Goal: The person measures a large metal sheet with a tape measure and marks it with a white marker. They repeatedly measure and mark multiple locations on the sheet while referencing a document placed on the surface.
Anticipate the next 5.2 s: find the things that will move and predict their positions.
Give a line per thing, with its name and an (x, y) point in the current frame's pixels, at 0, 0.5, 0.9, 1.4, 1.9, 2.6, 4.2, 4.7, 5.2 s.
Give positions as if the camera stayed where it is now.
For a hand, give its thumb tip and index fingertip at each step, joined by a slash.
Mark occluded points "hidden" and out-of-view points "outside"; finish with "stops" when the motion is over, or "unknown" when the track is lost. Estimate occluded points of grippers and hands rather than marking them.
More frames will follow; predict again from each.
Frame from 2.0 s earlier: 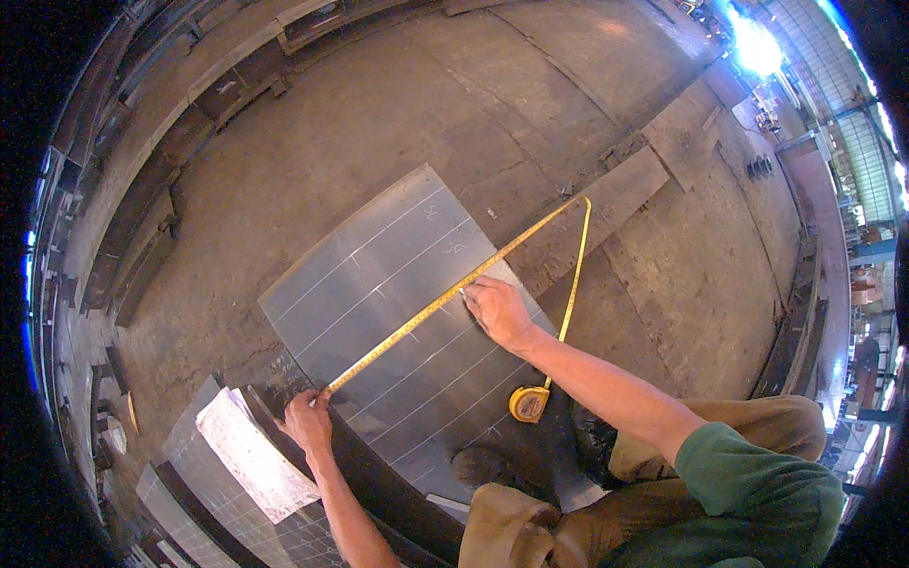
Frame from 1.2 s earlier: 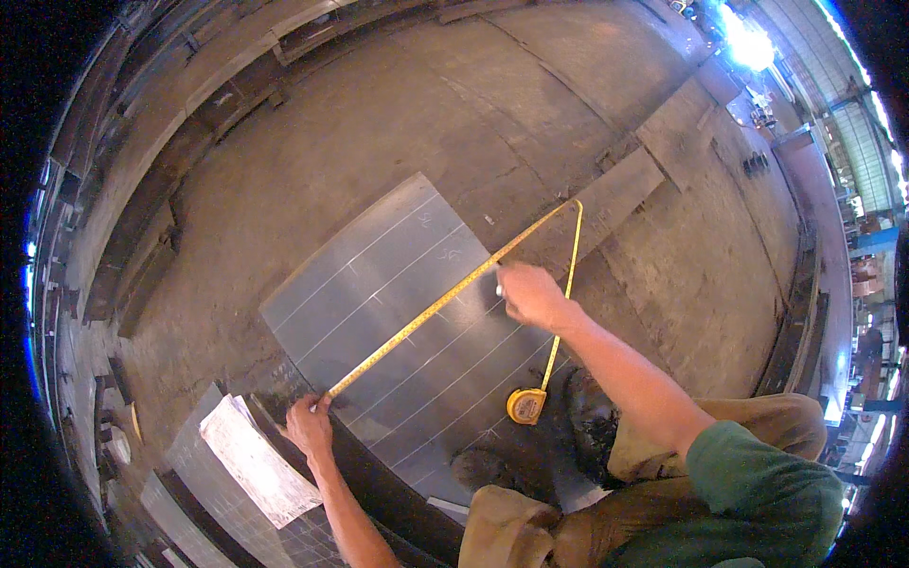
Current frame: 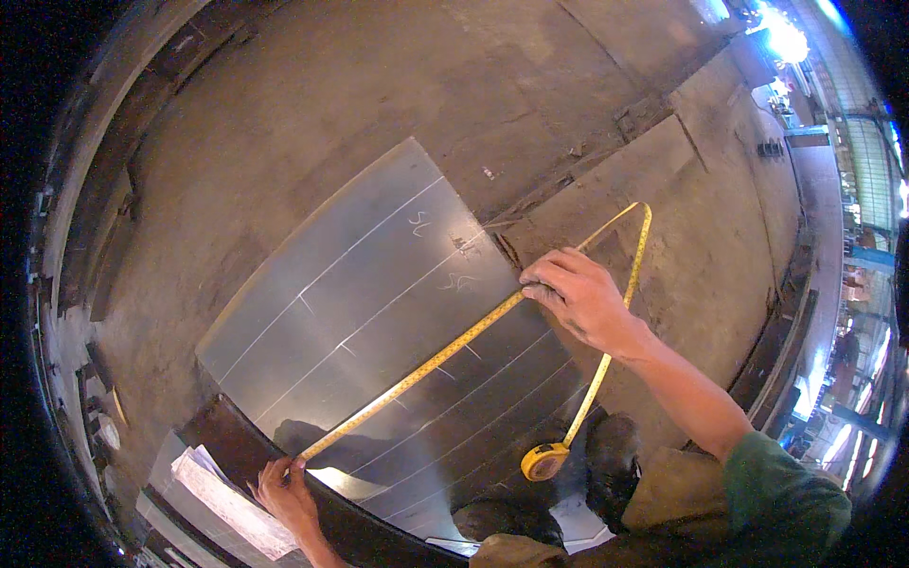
white marker: hidden hidden hidden hidden (473, 343) (471, 342) (550, 331) hidden hidden
right hand: (532, 295)/(533, 278) (532, 294)/(528, 282) (528, 293)/(525, 280) (524, 317)/(516, 284) (483, 350)/(479, 337) (480, 352)/(478, 341) (562, 338)/(553, 317) (536, 279)/(536, 268) (540, 278)/(537, 269)

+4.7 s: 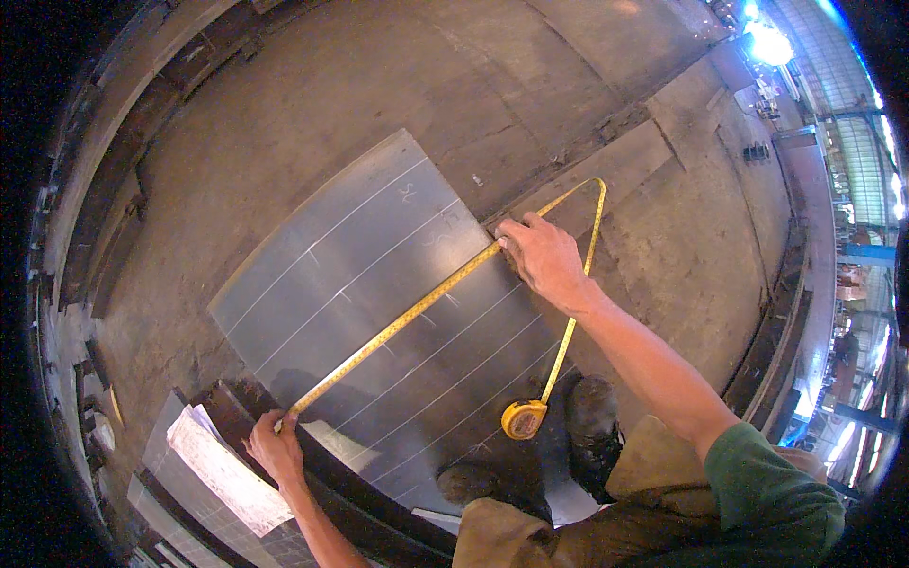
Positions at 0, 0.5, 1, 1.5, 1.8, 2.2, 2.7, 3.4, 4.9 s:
yellow tape measure: (523, 419) (523, 419) (523, 419) (523, 419) (522, 419) (522, 418) (523, 420) (522, 420) (543, 335)
left hand: (291, 415)/(278, 415) (293, 412)/(281, 413) (293, 414)/(281, 413) (294, 413)/(282, 414) (293, 413)/(281, 413) (294, 412)/(283, 413) (292, 414)/(281, 413) (295, 412)/(278, 413) (377, 453)/(360, 452)
right hand: (506, 242)/(506, 233) (510, 242)/(508, 235) (507, 245)/(508, 236) (507, 246)/(507, 236) (506, 246)/(507, 236) (507, 245)/(506, 237) (519, 234)/(517, 229) (529, 228)/(526, 220) (528, 192)/(521, 184)

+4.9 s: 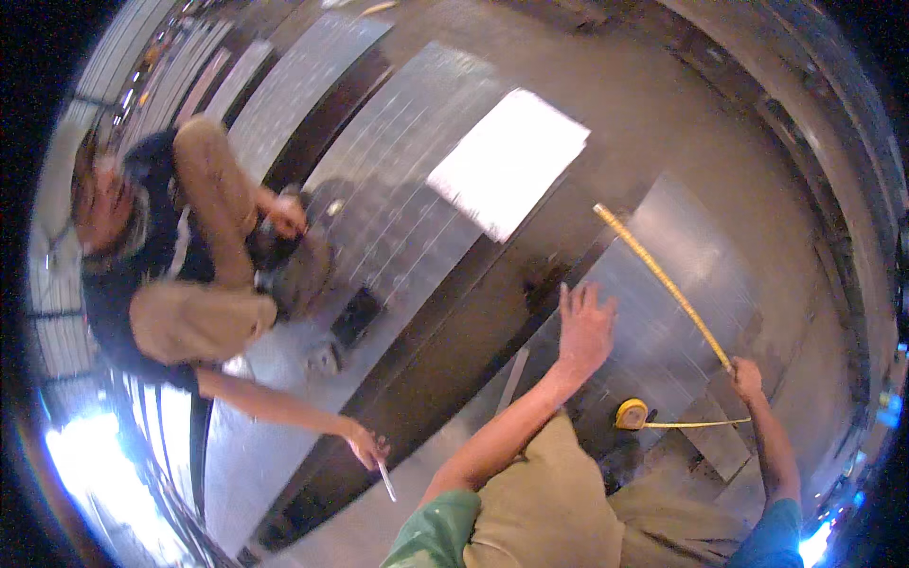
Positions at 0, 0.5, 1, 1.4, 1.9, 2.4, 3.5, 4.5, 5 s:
yellow tape measure: (631, 415) (655, 373) (647, 354) (644, 355) (621, 378) (623, 399) (625, 411) (631, 405) (631, 402)
left hand: (612, 316)/(609, 302) (546, 349)/(540, 339) (454, 397)/(450, 402) (452, 398)/(449, 404) (448, 397)/(440, 398) (438, 406)/(439, 412) (437, 419)/(440, 427) (444, 412)/(444, 419) (446, 410)/(445, 416)
right hand: (730, 370)/(732, 365) (738, 344)/(739, 324) (723, 330)/(725, 315) (721, 332)/(725, 320) (719, 336)/(725, 328) (716, 350)/(726, 347) (718, 348)/(728, 357) (735, 349)/(740, 353) (735, 348)/(743, 349)

